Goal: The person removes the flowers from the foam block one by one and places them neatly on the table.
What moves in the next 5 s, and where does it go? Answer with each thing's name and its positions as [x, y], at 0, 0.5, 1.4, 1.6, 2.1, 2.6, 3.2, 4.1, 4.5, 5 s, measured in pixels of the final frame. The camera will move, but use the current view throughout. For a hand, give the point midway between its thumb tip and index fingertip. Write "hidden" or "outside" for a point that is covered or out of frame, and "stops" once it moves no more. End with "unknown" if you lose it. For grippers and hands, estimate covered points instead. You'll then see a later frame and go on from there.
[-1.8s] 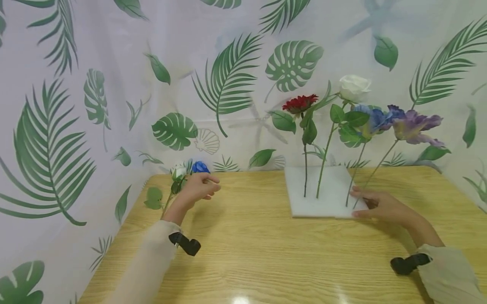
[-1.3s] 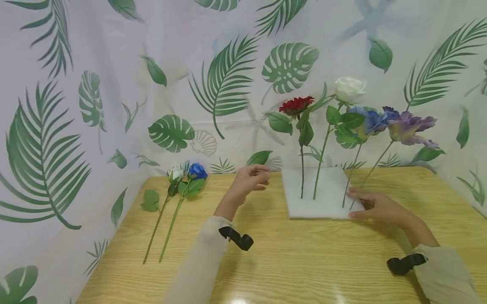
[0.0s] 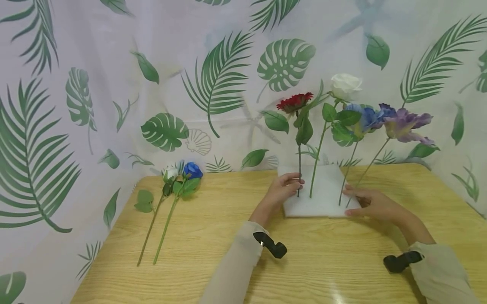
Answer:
red flower with dark stem: [301, 134] [304, 136] [307, 136] [307, 138] [307, 138] [303, 134] [309, 132] [320, 137] [316, 136] [305, 125]
left hand: [304, 177] [306, 179] [306, 180] [306, 182] [306, 182] [306, 177] [307, 174] [309, 182] [303, 182] [293, 176]

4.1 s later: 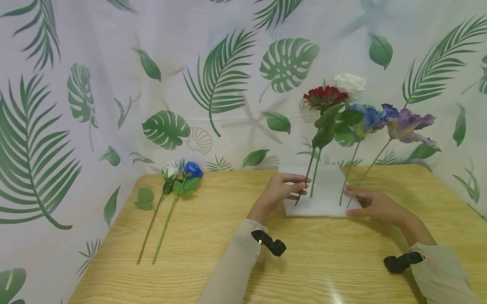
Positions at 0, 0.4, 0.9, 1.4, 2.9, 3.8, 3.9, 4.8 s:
red flower with dark stem: [320, 136] [317, 134] [307, 123] [279, 120] [208, 159] [201, 179] [200, 181] [200, 189]
left hand: [310, 181] [305, 180] [295, 174] [268, 171] [206, 198] [200, 212] [199, 213] [199, 216]

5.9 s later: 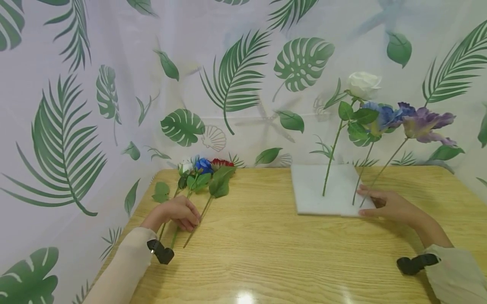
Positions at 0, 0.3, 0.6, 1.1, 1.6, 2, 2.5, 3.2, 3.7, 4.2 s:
left hand: [211, 216] [210, 215] [211, 215] [211, 215] [213, 208] [218, 188] [240, 166] [302, 166] [326, 175] [329, 176]

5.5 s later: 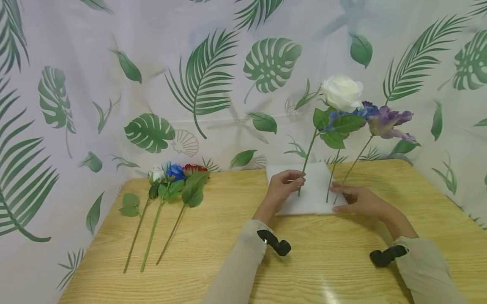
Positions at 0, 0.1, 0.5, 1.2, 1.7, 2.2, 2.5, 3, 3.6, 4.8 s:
large white rose: [316, 131] [316, 131] [314, 130] [310, 129] [310, 130] [311, 131] [310, 130] [313, 130] [344, 145] [320, 115]

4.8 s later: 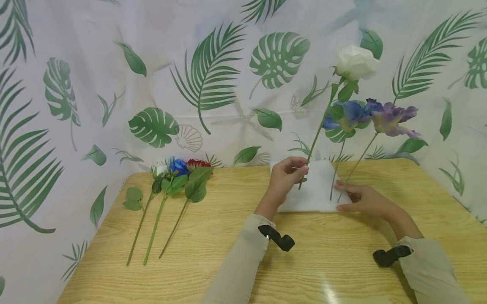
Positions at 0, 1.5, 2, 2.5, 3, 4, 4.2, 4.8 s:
large white rose: [326, 112] [308, 119] [279, 134] [242, 159] [216, 172] [202, 198] stops
left hand: [310, 164] [296, 168] [270, 180] [235, 198] [211, 209] [200, 218] stops

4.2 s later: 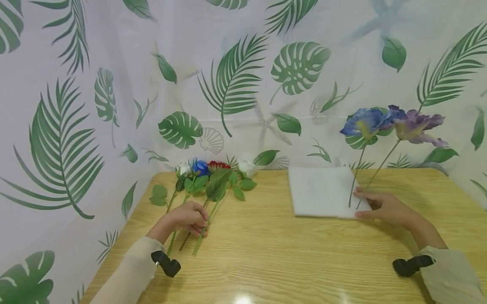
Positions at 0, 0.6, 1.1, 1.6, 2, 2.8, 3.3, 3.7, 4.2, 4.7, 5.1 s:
left hand: [218, 217] [220, 217] [220, 218] [220, 219] [220, 217] [227, 206] [260, 194] [296, 182] [325, 180] [348, 186] [353, 186]

